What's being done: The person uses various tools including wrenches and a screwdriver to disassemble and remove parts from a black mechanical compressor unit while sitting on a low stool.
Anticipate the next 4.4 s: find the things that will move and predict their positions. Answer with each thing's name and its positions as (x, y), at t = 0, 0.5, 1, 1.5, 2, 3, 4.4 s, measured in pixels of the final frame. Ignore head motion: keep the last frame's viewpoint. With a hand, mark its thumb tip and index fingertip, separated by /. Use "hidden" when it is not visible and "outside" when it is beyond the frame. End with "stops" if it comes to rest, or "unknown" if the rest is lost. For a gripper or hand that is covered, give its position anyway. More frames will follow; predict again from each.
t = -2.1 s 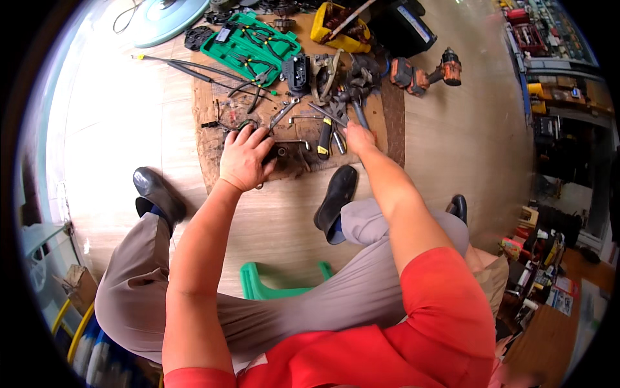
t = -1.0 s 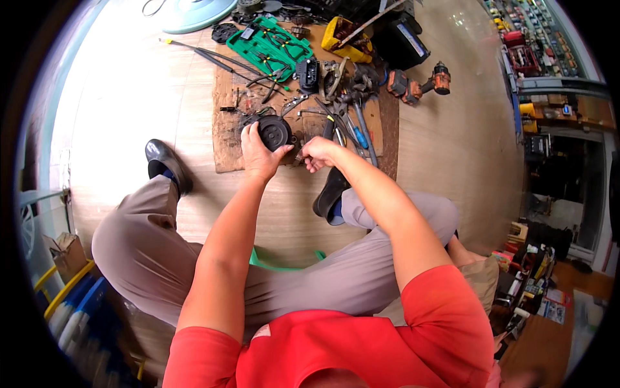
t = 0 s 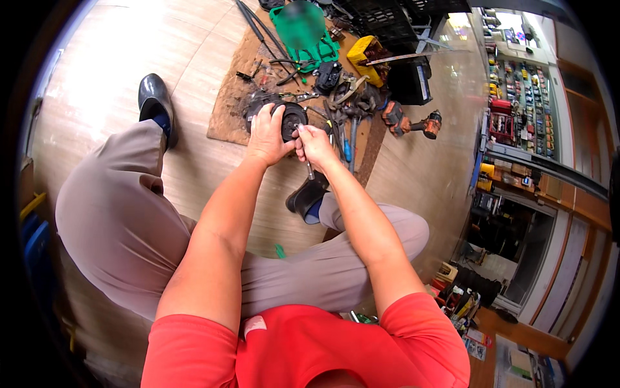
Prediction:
black compressor unit: (276, 116) (276, 116) (279, 113) (282, 118) (277, 122) (284, 110) (285, 105)
silver L-shaped socket wrench: (307, 160) (298, 157) (308, 152) (309, 135) (303, 131) (304, 113) (318, 112)
left hand: (294, 140)/(281, 105) (290, 140)/(280, 105) (294, 137)/(282, 104) (290, 139)/(287, 101) (274, 145)/(291, 102) (291, 109)/(301, 88) (296, 98)/(299, 85)
right hand: (300, 124)/(294, 136) (297, 121)/(290, 133) (295, 118)/(294, 129) (304, 136)/(300, 148) (299, 133)/(302, 141) (291, 111)/(289, 121) (306, 117)/(306, 109)

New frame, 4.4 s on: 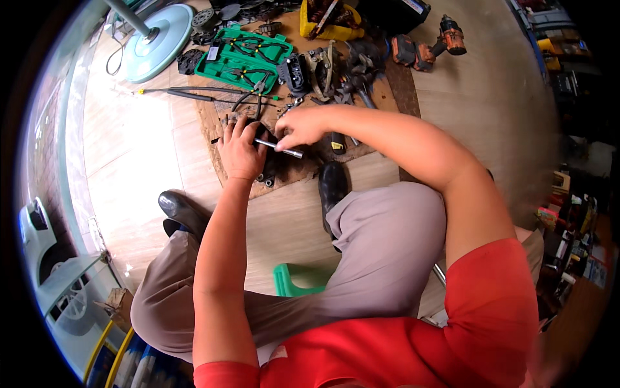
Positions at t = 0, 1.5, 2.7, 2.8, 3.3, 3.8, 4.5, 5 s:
black compressor unit: (260, 150) (263, 148) (266, 142) (265, 143) (262, 135) (259, 135) (275, 139) (296, 147)
silver L-shaped socket wrench: (278, 147) (280, 183) (254, 170) (254, 170) (264, 121) (264, 103) (333, 143) (326, 136)
long dark metal bar: (337, 113) (337, 113) (337, 113) (337, 113) (327, 117) (281, 82) (338, 130) (325, 132)
left hand: (266, 135)/(259, 121) (277, 158)/(269, 139) (261, 145)/(255, 127) (261, 143)/(255, 125) (269, 107)/(262, 102) (262, 98)/(255, 92) (319, 126)/(312, 119) (317, 130)/(306, 108)
right hand: (282, 150)/(284, 136) (265, 116)/(275, 118) (310, 130)/(314, 125) (337, 130)/(338, 126) (341, 138)/(345, 133) (292, 104)/(294, 93) (340, 151)/(340, 151) (335, 149)/(335, 145)

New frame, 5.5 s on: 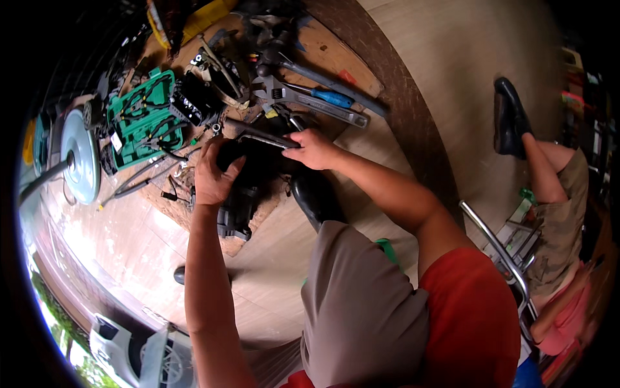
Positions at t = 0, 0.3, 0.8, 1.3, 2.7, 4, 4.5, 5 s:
black compressor unit: (242, 189) (239, 189) (239, 181) (238, 184) (240, 185) (237, 178) (222, 171) (235, 177)
silver L-shaped socket wrench: (263, 141) (257, 123) (254, 133) (252, 139) (267, 143) (280, 135) (271, 155) (269, 156)
long dark metal bar: (263, 134) (257, 110) (246, 135) (234, 144) (251, 152) (305, 138) (310, 131) (303, 107)
left hand: (240, 159)/(226, 138) (243, 165)/(225, 144) (252, 164)/(220, 138) (253, 164)/(220, 144) (253, 167)/(248, 135) (259, 132)/(248, 132) (258, 147)/(254, 151) (254, 136)/(246, 140)
right hand: (284, 152)/(280, 141) (279, 139)/(276, 130) (278, 154)/(277, 148) (273, 155)/(269, 151) (282, 158)/(273, 144) (317, 167)/(315, 178) (321, 170)/(323, 185) (319, 130)/(325, 121)

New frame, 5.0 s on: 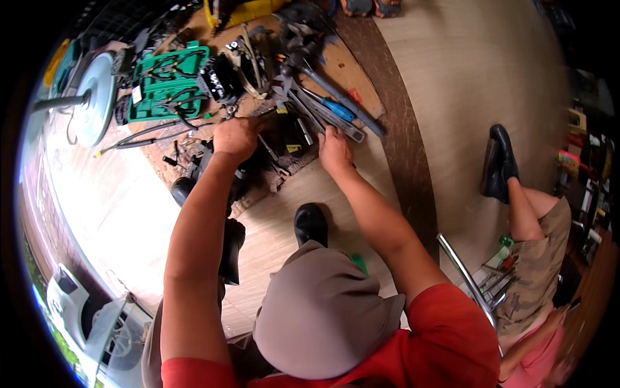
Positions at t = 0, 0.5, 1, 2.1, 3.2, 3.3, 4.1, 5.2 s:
black compressor unit: (232, 160) (226, 165) (225, 168) (231, 167) (228, 168) (228, 168) (220, 160) (225, 164)
silver L-shaped socket wrench: (268, 148) (260, 131) (248, 128) (254, 131) (257, 145) (257, 145) (275, 135) (262, 130)
long dark metal bar: (308, 113) (319, 128) (319, 128) (319, 128) (312, 119) (312, 119) (282, 145) (317, 126)
left hand: (260, 127)/(251, 130) (225, 114)/(224, 107) (211, 127)/(211, 125) (250, 149)/(230, 126) (247, 136)/(242, 127) (248, 136)/(243, 127) stops
right hand: (317, 137)/(324, 131) (262, 139)/(261, 130) (257, 140)/(258, 143) (262, 141)/(257, 129) (324, 144)/(334, 136) (325, 143)/(334, 136) (295, 198)/(298, 198) (268, 142)/(271, 136)

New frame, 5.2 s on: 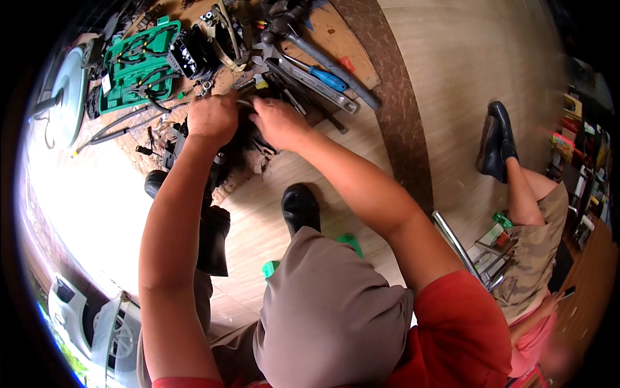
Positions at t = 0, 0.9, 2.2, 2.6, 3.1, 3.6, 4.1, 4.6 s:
silver L-shaped socket wrench: (246, 104) (228, 103) (241, 112) (248, 120) (254, 116) (252, 120) (261, 118) (251, 118)
long dark metal bar: (308, 99) (308, 99) (308, 99) (295, 87) (301, 90) (221, 184) (252, 131) (275, 120)
left hand: (233, 106)/(226, 101) (223, 130)/(192, 98) (231, 115)/(232, 98) (240, 117)/(229, 99) (243, 111)/(229, 100) (236, 98)/(227, 100) stops
right hand: (253, 116)/(257, 109) (240, 118)/(243, 117) (241, 120)/(246, 117) (312, 105)/(319, 99) (309, 114)/(316, 119) (251, 187)/(256, 186) (258, 174)/(263, 178) (278, 157)/(278, 173)

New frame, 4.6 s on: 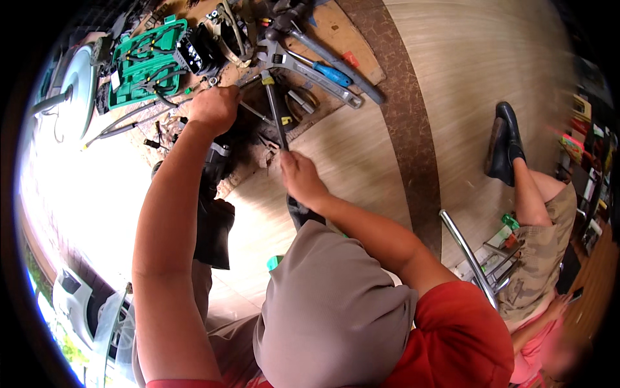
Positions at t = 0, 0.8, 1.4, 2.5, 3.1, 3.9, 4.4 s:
black compressor unit: (215, 144) (216, 141) (216, 144) (216, 144) (231, 123) (212, 156) (195, 191)
silver L-shaped socket wrench: (255, 113) (245, 107) (319, 154) hidden hidden hidden hidden
long dark metal bar: (277, 114) (301, 78) stops
left hand: (239, 96)/(230, 98) (237, 96)/(232, 93) (224, 95)/(215, 69) unknown
right hand: (281, 151)/(281, 166) (247, 116)/(248, 103) (314, 160)/(317, 156) (99, 381)/(80, 354) (226, 75)/(253, 76) (201, 125)/(205, 95) (208, 189)/(174, 143)

